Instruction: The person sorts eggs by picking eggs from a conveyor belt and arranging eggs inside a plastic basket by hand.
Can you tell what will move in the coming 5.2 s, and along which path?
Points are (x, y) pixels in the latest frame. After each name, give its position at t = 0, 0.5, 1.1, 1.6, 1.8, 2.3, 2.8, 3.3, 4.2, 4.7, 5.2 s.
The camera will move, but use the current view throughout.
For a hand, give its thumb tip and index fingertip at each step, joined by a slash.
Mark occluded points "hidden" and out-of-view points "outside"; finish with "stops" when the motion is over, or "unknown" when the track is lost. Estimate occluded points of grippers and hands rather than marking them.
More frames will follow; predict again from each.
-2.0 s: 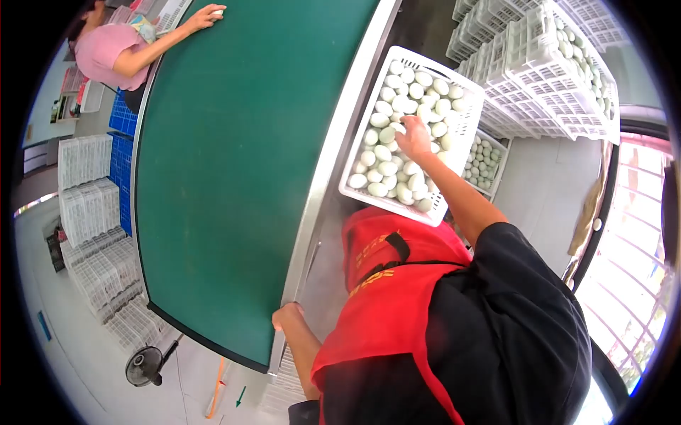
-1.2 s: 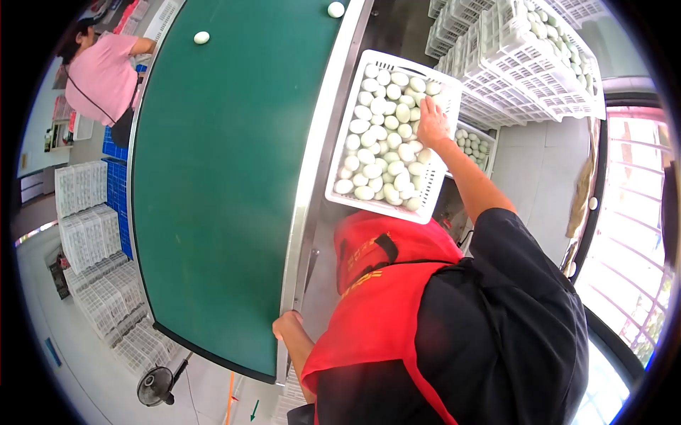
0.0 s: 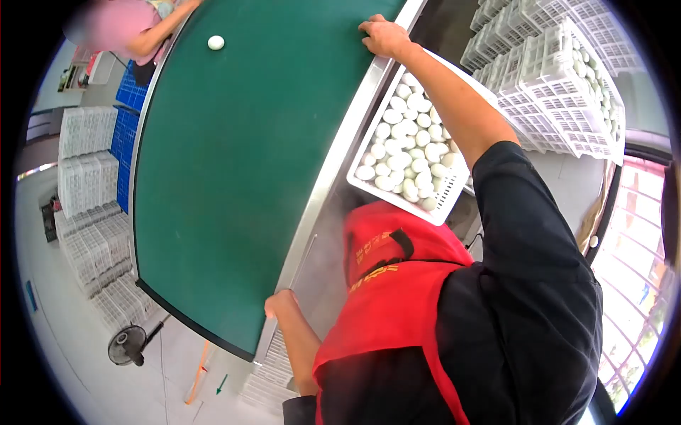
pale duck egg: hidden hidden hidden hidden outside outside outside (349, 10) (377, 23) (425, 91) (423, 94)
pale duck egg: hidden hidden hidden hidden hidden hidden outside outside (370, 11) hidden hidden
left hand: (291, 317)/(285, 319) (292, 307)/(287, 313) (292, 305)/(290, 309) (288, 305)/(287, 305) (291, 301)/(290, 308) (290, 305)/(287, 309) (296, 310)/(288, 314) (296, 310)/(290, 313) (280, 323)/(283, 319) (291, 307)/(285, 314) (288, 308)/(286, 315)
right hand: (368, 41)/(363, 26) (441, 141)/(438, 130) (451, 129)/(453, 115) (462, 101)/(464, 88) (468, 109)/(473, 96) (453, 103)/(455, 92) (420, 44)/(428, 32) (356, 25)/(359, 9) (382, 36)/(380, 22) (426, 100)/(427, 81) (429, 92)/(435, 84)

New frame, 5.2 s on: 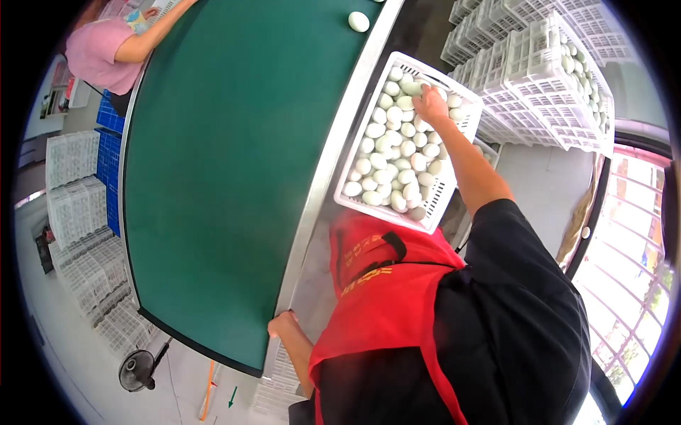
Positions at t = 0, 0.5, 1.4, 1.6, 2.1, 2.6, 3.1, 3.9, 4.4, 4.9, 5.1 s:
pale duck egg: (359, 21) (359, 21) (359, 21) (359, 21) (359, 21) (359, 21) (301, 203) hidden hidden hidden hidden
pale duck egg: hidden (396, 25) (396, 25) (396, 25) (396, 25) (349, 108) (309, 190) hidden hidden hidden hidden
pale duck egg: hidden hidden hidden hidden hidden (384, 38) (384, 38) (384, 38) (384, 38) (305, 97) hidden
pale duck egg: hidden hidden hidden hidden hidden hidden hidden hidden (364, 11) (364, 11) (345, 20)
left hand: (289, 324)/(288, 330) (288, 324)/(288, 330) (288, 320)/(284, 325) (288, 321)/(285, 327) (290, 324)/(287, 329) (290, 322)/(288, 325) (289, 325)/(286, 329) (290, 328)/(289, 331) (294, 327)/(290, 332) (296, 334)/(290, 335) (297, 335)/(290, 338)
right hand: (412, 100)/(418, 91) (394, 109)/(398, 101) (416, 101)/(421, 83) (411, 106)/(407, 98) (400, 166)/(395, 153) (310, 114)/(319, 84) (299, 200)/(289, 182) (432, 153)/(435, 138) (364, 113)/(368, 96) (314, 86)/(312, 72) (341, 38)/(340, 15)

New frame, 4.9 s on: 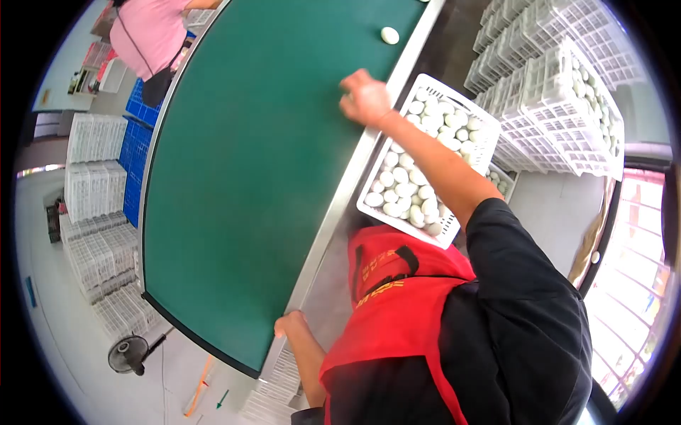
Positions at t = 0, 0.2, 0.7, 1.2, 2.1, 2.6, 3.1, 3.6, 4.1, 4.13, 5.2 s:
pale duck egg: (389, 35) (382, 39) (366, 95) (451, 186) hidden hidden hidden hidden hidden hidden hidden
pale duck egg: hidden hidden hidden hidden (360, 70) (360, 70) (327, 107) (436, 150) hidden hidden hidden
right hand: (349, 96)/(348, 84) (375, 56)/(376, 35) (376, 99)/(363, 91) (455, 191)/(450, 182) (457, 133)/(457, 122) (418, 86)/(420, 74) (318, 124)/(315, 110) (430, 162)/(434, 151) (436, 206)/(441, 194) (437, 206)/(441, 196) (407, 134)/(409, 117)

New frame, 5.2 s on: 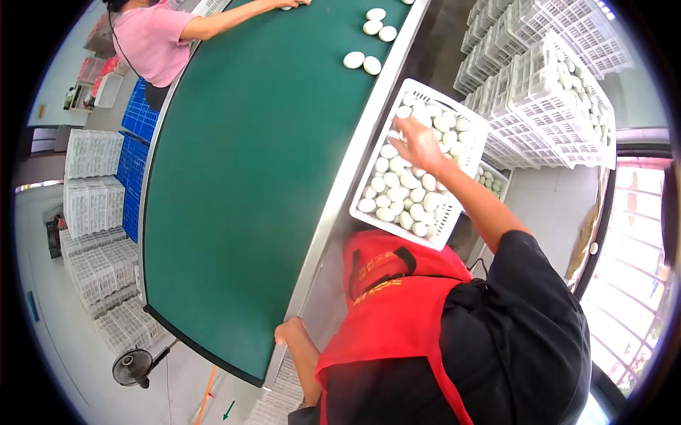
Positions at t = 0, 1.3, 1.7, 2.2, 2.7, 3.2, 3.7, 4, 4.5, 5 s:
pale duck egg: (353, 60) (392, 129) (408, 169) hidden hidden hidden hidden hidden hidden hidden
pale duck egg: (372, 27) (372, 27) (372, 27) (372, 27) (372, 27) (372, 27) (372, 27) (372, 27) (372, 27) (303, 226)
pale duck egg: hidden hidden hidden hidden (374, 64) (374, 64) (374, 64) (374, 64) (335, 113) (435, 195)
left hand: (296, 344)/(292, 347) (307, 342)/(300, 342) (299, 335)/(295, 342) (293, 335)/(291, 341) (291, 337)/(291, 343) (298, 343)/(292, 349) (293, 337)/(294, 345) (281, 342)/(275, 332) (307, 228)/(280, 222) (298, 199)/(279, 185)
right hand: (393, 139)/(394, 122) (393, 142)/(387, 128) (403, 181)/(408, 162) (444, 191)/(445, 182) (456, 163)/(458, 157) (450, 143)/(452, 137) (435, 119)/(438, 108) (342, 118)/(343, 91) (326, 126)/(316, 114) (440, 206)/(436, 198)

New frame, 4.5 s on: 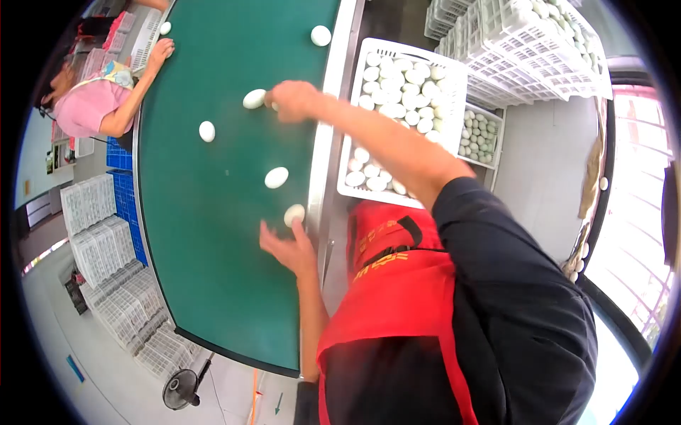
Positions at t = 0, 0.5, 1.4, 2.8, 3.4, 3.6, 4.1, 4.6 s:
pale duck egg: (295, 216) (283, 217) hidden (328, 223) (378, 216) (387, 192) (386, 184) (364, 191)
pale duck egg: (277, 177) (277, 177) (264, 226) hidden hidden hidden hidden hidden
pale duck egg: (254, 99) (254, 99) (254, 99) (311, 195) (354, 192) (368, 166) (368, 162) (368, 161)
pale duck egg: (276, 105) (418, 158) hidden hidden hidden hidden hidden hidden
left hand: (293, 222)/(265, 223) (278, 194)/(257, 185) (288, 239)/(269, 234) (311, 204)/(314, 198) (358, 199)/(352, 194) (373, 171)/(364, 171) (372, 165)/(361, 163) (345, 173)/(352, 175)
right hand: (285, 113)/(273, 104) (430, 165)/(424, 157) (442, 129)/(440, 124) (404, 128)/(407, 114) (420, 148)/(410, 136) (421, 150)/(409, 141) (406, 172)/(395, 165) (389, 168)/(384, 159)

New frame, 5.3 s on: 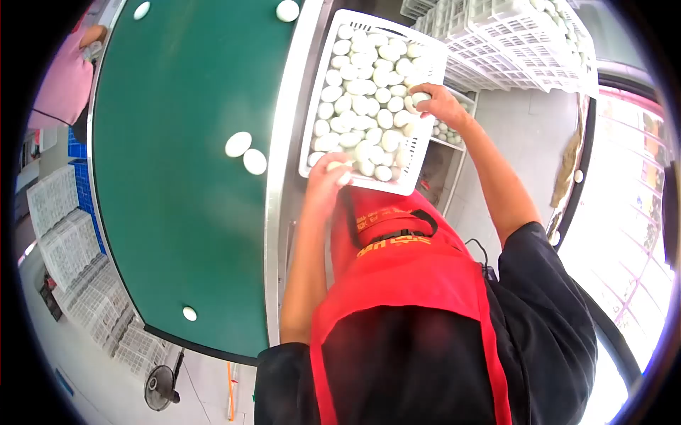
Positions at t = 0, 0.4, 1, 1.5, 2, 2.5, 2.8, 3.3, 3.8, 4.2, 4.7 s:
pale duck egg: (254, 161) (254, 161) (254, 161) (313, 186) (360, 206) hidden hidden hidden hidden hidden hidden
pale duck egg: (238, 143) (238, 143) (238, 143) (234, 214) (356, 190) (409, 165) (414, 157) hidden hidden hidden hidden
pale duck egg: (287, 11) (287, 11) (287, 11) (281, 79) (362, 84) hidden hidden hidden hidden hidden hidden
left hand: (344, 166)/(346, 159) (387, 137)/(378, 122) (308, 187)/(275, 208) (239, 204)/(219, 215) (361, 194)/(336, 187) (410, 174)/(394, 158) (408, 161)/(389, 148) (355, 154)/(343, 139) (350, 162)/(345, 143) (349, 157)/(337, 144) (299, 218)/(272, 241)
right hand: (414, 108)/(409, 97) (408, 113)/(403, 96) (423, 77)/(414, 71) (293, 100)/(280, 82) (358, 103)/(350, 83) (401, 99)/(391, 84) (395, 149)/(386, 144) (394, 149)/(385, 137) (383, 173)/(372, 159) (394, 150)/(386, 133) (404, 178)/(392, 168)

